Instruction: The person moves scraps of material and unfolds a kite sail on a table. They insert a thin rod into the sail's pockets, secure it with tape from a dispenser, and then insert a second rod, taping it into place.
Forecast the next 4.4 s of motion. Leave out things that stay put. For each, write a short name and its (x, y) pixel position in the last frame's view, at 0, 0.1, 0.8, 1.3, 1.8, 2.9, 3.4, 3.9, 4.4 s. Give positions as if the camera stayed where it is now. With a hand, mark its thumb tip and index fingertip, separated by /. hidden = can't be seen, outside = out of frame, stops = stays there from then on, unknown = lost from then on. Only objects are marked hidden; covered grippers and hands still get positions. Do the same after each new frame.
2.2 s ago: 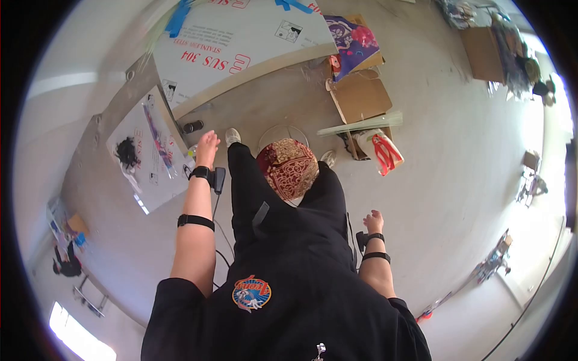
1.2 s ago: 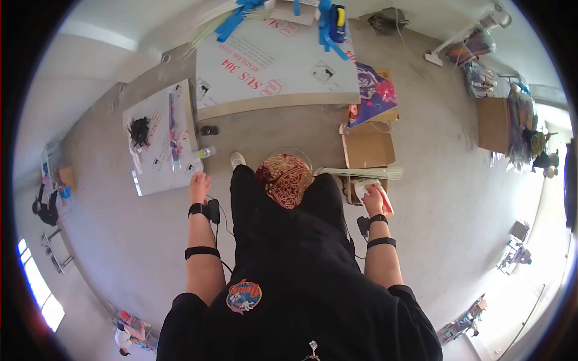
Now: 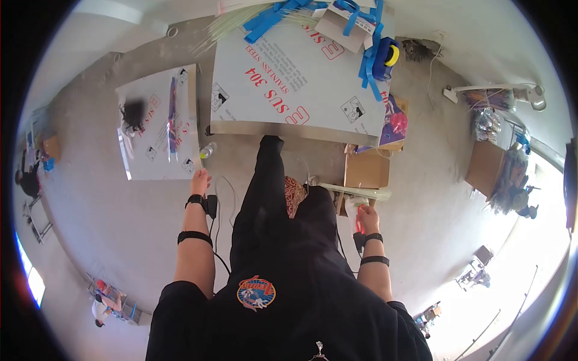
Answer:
left hand: (205, 170)/(205, 169) (207, 173)/(207, 172) (201, 178)/(203, 177) (235, 223)/(228, 218) (242, 261)/(240, 260) (231, 279)/(231, 280) (223, 162)/(219, 158) (257, 187)/(258, 188) (251, 203)/(252, 207)
right hand: (360, 210)/(360, 208) (362, 211)/(362, 209) (386, 194)/(385, 190) (359, 217)/(359, 219) (352, 209)/(346, 215) (382, 249)/(386, 248) (367, 151)/(371, 147) (322, 183)/(320, 181) (320, 203)/(319, 202)

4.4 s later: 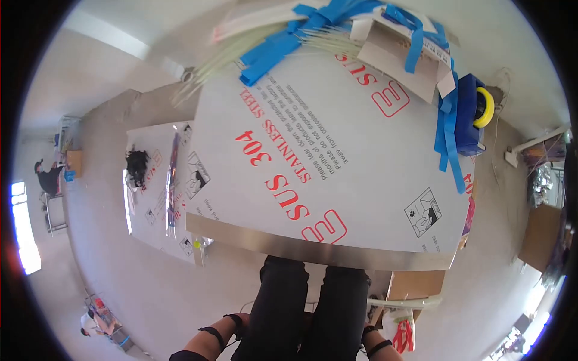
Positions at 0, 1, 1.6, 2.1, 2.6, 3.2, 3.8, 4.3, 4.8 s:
purple princess kite sail: (469, 217) (469, 217) (469, 217) (469, 217) (453, 220) (457, 225) (482, 344) outside (155, 341)
left hand: (254, 317)/(256, 320) (217, 275)/(218, 271) (256, 250)/(248, 221) (273, 237)/(265, 197) (280, 242)/(270, 198) (275, 237)/(268, 195) outside unknown
right hand: (349, 325)/(348, 321) (379, 313)/(383, 304) (390, 303)/(389, 303) (411, 259)/(406, 262) (416, 254)/(412, 255) (463, 263)/(461, 262) outside unknown

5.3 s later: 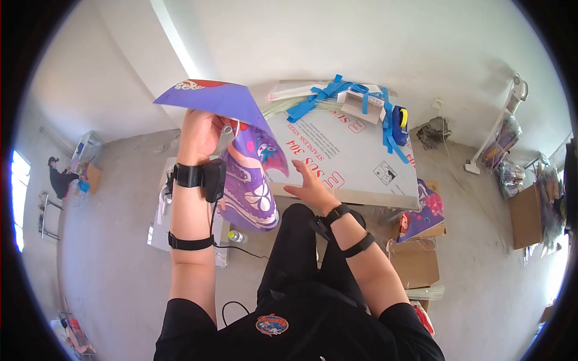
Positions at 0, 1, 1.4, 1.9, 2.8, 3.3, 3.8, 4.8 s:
purple princess kite sail: (244, 153) (274, 170) (294, 193) (324, 201) (316, 200) (316, 201) (315, 198) (314, 203)
left hand: (222, 94)/(229, 91) (244, 97)/(236, 85) (345, 214)/(349, 190) (338, 224)/(344, 211) (347, 239)/(346, 225) (344, 235)/(346, 225) (339, 226)/(337, 222) (269, 116)/(267, 111)
right hand: (287, 189)/(295, 163) (341, 217)/(343, 222) (353, 198)/(347, 204) (355, 206)/(357, 193) (343, 203)/(347, 195) (343, 203)/(347, 194) (347, 204)/(347, 196) (396, 247)/(394, 243)

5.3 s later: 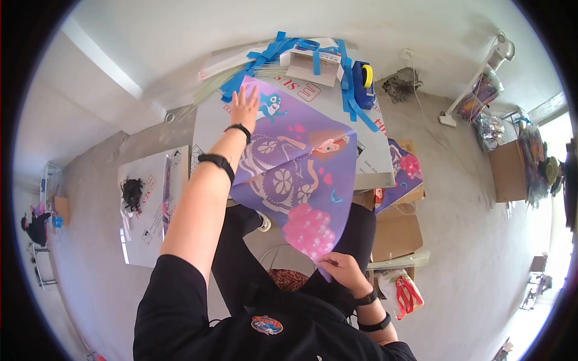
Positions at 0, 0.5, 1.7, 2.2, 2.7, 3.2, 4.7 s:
purple princess kite sail: (294, 167) (284, 168) (268, 155) (273, 151) (274, 149) (272, 150) (265, 155)
left hand: (255, 110)/(260, 98) (282, 173)/(278, 149) (286, 174)/(282, 157) (286, 176)/(284, 157) (286, 176)/(284, 157) (286, 175)/(283, 157) (235, 174)/(225, 161)
right hand: (323, 263)/(322, 260) (312, 252)/(310, 245) (298, 200)/(301, 180) (307, 182)/(312, 164) (301, 175)/(304, 158) (326, 166)/(334, 150) (301, 164)/(307, 146)

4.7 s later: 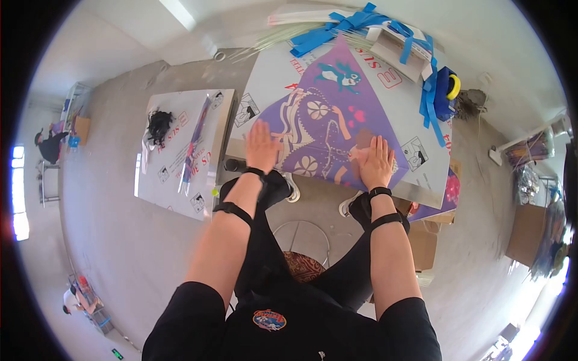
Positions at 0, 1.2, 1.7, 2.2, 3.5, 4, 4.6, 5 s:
purple princess kite sail: (325, 131) (327, 127) (329, 125) (326, 122) (324, 117) (329, 119) (324, 110) (323, 113)
left hand: (285, 141)/(276, 123) (330, 147)/(324, 124) (316, 143)/(311, 123) (284, 129)/(278, 111) (294, 102)/(287, 86) (325, 120)/(316, 101) (325, 121)/(316, 101) (318, 114)/(313, 95)
right hand: (361, 153)/(374, 137) (353, 148)/(366, 130) (369, 153)/(381, 135) (370, 146)/(382, 130) (370, 120)/(382, 104) (372, 120)/(384, 104) (377, 120)/(374, 115) (379, 120)/(376, 116)

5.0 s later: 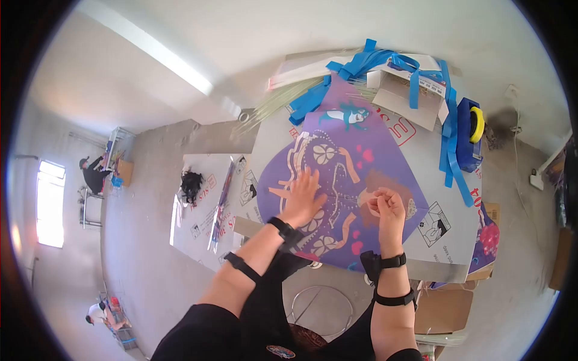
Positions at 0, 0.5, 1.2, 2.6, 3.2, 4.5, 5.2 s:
thin white rod: hidden hidden hidden (415, 174) (426, 168) stops
left hand: (319, 193)/(312, 171) (252, 129)/(252, 128) (249, 126)/(249, 126) (398, 149)/(396, 152) (425, 105)/(433, 103) (427, 100)/(429, 99) (310, 125)/(316, 120)
right hand: (382, 198)/(379, 191) (380, 198)/(378, 191) (375, 199)/(373, 197) (396, 206)/(393, 207) (401, 197)/(396, 200) (400, 197)/(397, 199) (395, 196)/(391, 198)

